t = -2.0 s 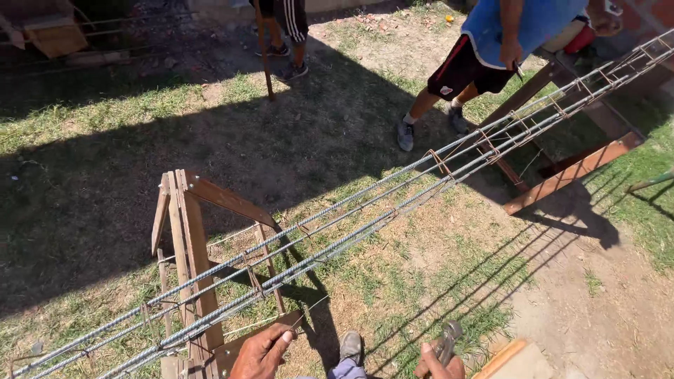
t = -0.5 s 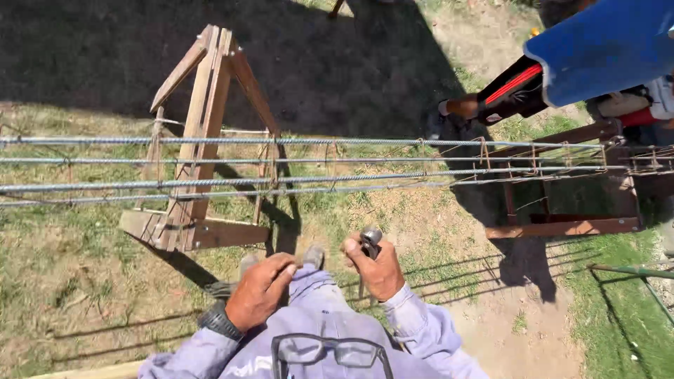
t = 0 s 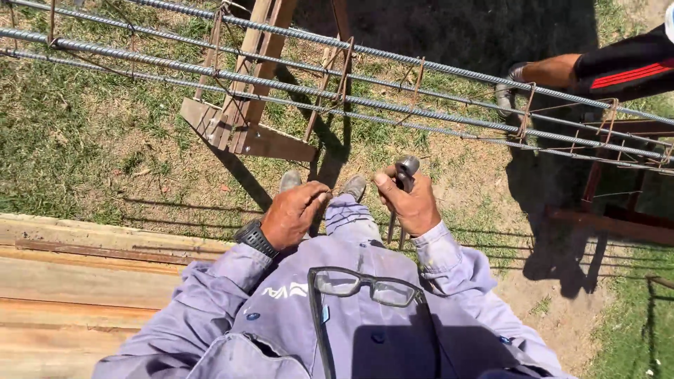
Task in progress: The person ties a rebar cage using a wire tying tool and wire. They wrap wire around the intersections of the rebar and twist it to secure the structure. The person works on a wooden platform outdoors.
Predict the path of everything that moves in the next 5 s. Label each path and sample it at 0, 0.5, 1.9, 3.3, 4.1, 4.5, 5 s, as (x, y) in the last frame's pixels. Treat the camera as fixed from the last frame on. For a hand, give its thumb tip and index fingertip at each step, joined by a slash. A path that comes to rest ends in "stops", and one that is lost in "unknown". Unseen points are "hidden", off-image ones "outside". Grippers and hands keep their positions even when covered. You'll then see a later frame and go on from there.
long steel tying pincers: (402, 189) (399, 175) (458, 94) (366, 136) (376, 110) (380, 113) (359, 121)
bundle of tie wire: hidden hidden hidden (337, 110) (340, 97) (344, 95) (343, 113)
left hand: (325, 193)/(330, 187) (285, 149)/(294, 141) (324, 108)/(335, 106) (339, 107)/(340, 109) (341, 105)/(335, 110) (341, 104)/(340, 96) (341, 107)/(333, 113)
right hand: (374, 174)/(376, 180) (382, 154)/(378, 160) (430, 101)/(451, 96) (343, 94)/(346, 96) (369, 54)/(356, 63) (367, 57)/(358, 75) (344, 124)/(346, 125)

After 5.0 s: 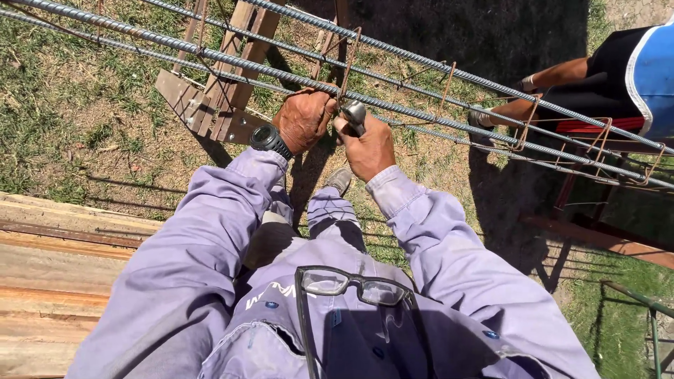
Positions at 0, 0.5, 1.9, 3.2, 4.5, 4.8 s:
long steel tying pincers: (355, 119) (361, 119) (364, 130) (321, 129) (370, 151) (380, 146)
bundle of tie wire: (337, 107) (339, 107) (336, 98) (499, 22) (323, 189) (338, 180)
left hand: (336, 101)/(326, 106) (342, 108)/(336, 98) (328, 101)/(328, 104) (475, 25)/(403, 69) (313, 98)/(312, 105) (358, 124)/(365, 129)
right hand: (338, 120)/(341, 122) (346, 111)/(356, 117) (356, 85)/(351, 75) (336, 156)/(343, 158) (357, 94)/(366, 105) (351, 85)/(369, 99)

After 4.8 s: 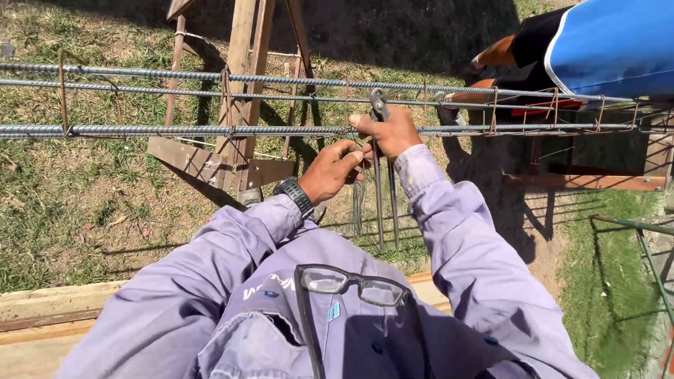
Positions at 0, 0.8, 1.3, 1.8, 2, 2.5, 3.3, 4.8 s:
long steel tying pincers: (383, 163) (424, 165) (428, 137) (416, 135) (418, 135) (422, 155) (408, 167) (398, 144)
bundle of tie wire: (358, 200) (354, 204) (353, 205) (352, 206) (354, 207) (373, 217) (415, 185) hidden
left hand: (364, 152)/(369, 154) (359, 155)/(363, 156) (357, 157)/(361, 161) (359, 159)/(365, 163) (359, 161)/(364, 164) (377, 160)/(376, 173) (394, 169)/(405, 182) (463, 171)/(455, 165)
right hand: (348, 121)/(364, 128) (434, 188)/(435, 171) (452, 158)/(425, 122) (443, 147)/(422, 111) (457, 139)/(478, 118) (453, 180)/(482, 170) (436, 216)/(454, 214) (477, 194)/(495, 179)

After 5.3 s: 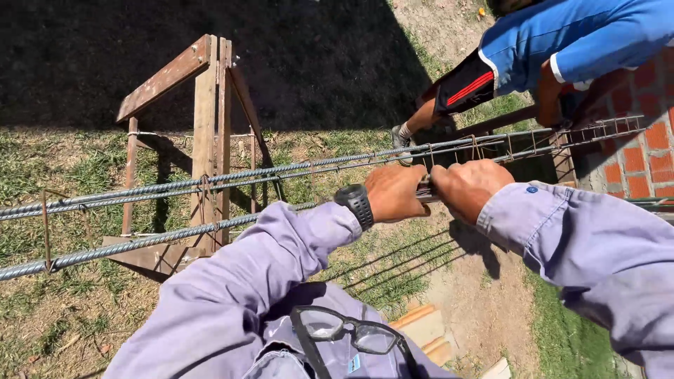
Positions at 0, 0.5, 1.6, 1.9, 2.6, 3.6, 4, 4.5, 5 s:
long steel tying pincers: (427, 189) (431, 216) (450, 205) (575, 254) (435, 221) (435, 212) (435, 198) (451, 187) (396, 172)
bundle of tie wire: hidden hidden (378, 259) (341, 251) hidden (373, 274) (375, 270) (378, 264) (332, 257)
left hand: (421, 210)/(421, 185) (436, 256)/(427, 236) (389, 266)/(382, 252) (339, 262)/(335, 253) (406, 244)/(398, 246) (374, 232)/(370, 243) (424, 239)/(419, 259) (378, 249)/(371, 257) (329, 267)/(326, 262)
right hand: (444, 194)/(447, 184) (455, 225)/(455, 211) (458, 312)/(457, 303) (583, 255)/(616, 239) (419, 209)/(415, 211) (425, 191)/(420, 202) (433, 170)/(427, 179) (441, 166)/(437, 176) (385, 174)/(394, 170)

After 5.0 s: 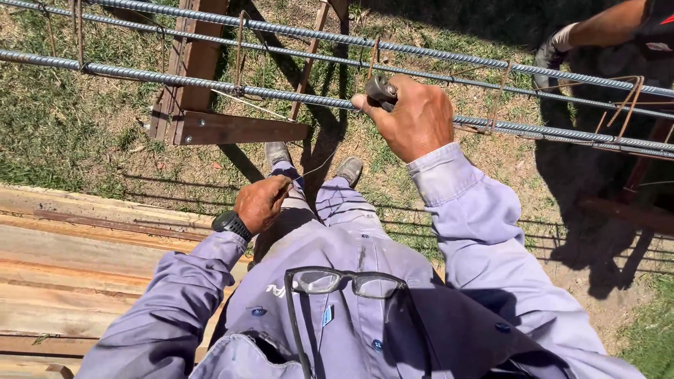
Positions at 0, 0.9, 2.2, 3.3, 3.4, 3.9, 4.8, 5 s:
long steel tying pincers: (383, 95) (396, 76) (397, 161) (431, 166) (426, 161) (405, 152) (396, 148) (376, 172)
bundle of tie wire: (300, 179) (351, 112) (368, 122) hidden hidden (306, 229) (452, 8) (488, 25)
left hand: (289, 189)/(291, 182) (352, 122)/(351, 116) (366, 112)/(359, 119) (375, 111)/(359, 125) (374, 107)/(361, 122) (362, 135)/(360, 108) (462, 38)/(413, 54) (438, 59)/(413, 64)
right hand: (358, 91)/(382, 92) (361, 92)/(391, 93) (366, 136)/(371, 125) (384, 124)/(383, 108) (381, 114)/(378, 101) (397, 104)/(382, 82) (365, 151)/(375, 118) (357, 172)/(367, 116)

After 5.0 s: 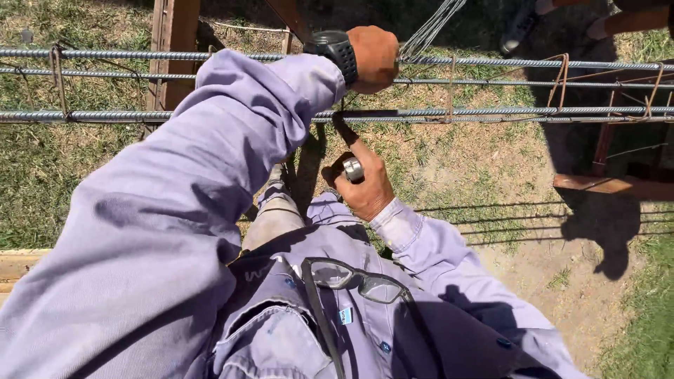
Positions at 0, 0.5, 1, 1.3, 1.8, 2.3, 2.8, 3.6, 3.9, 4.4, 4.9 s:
long steel tying pincers: (353, 172) (398, 118) (342, 78) (391, 143) (444, 95) (429, 104) (402, 67) (415, 70) (467, 73) (436, 52) (461, 40)
bundle of tie wire: (430, 29) (428, 121) (427, 219) outside (284, 23) (294, 27) (293, 37) (285, 34) (459, 17) hidden hidden
left hand: (393, 65)/(371, 73) (447, 96)/(443, 99) (396, 203)/(399, 184) outside/(302, 23) (339, 45)/(331, 51) (323, 56)/(349, 74) (314, 59)/(346, 80) (304, 72)/(274, 20) (455, 134)/(424, 46) (446, 97)/(436, 84) (455, 97)/(449, 51)
right hand: (336, 174)/(336, 122) (367, 135)/(354, 98) (344, 96)/(347, 92) (354, 104)/(366, 106) (409, 47)/(409, 57) (456, 136)/(435, 94) (444, 70)/(382, 33) (462, 8)/(493, 1) (486, 87)/(552, 50) (479, 72)/outside (603, 50)/(638, 6)

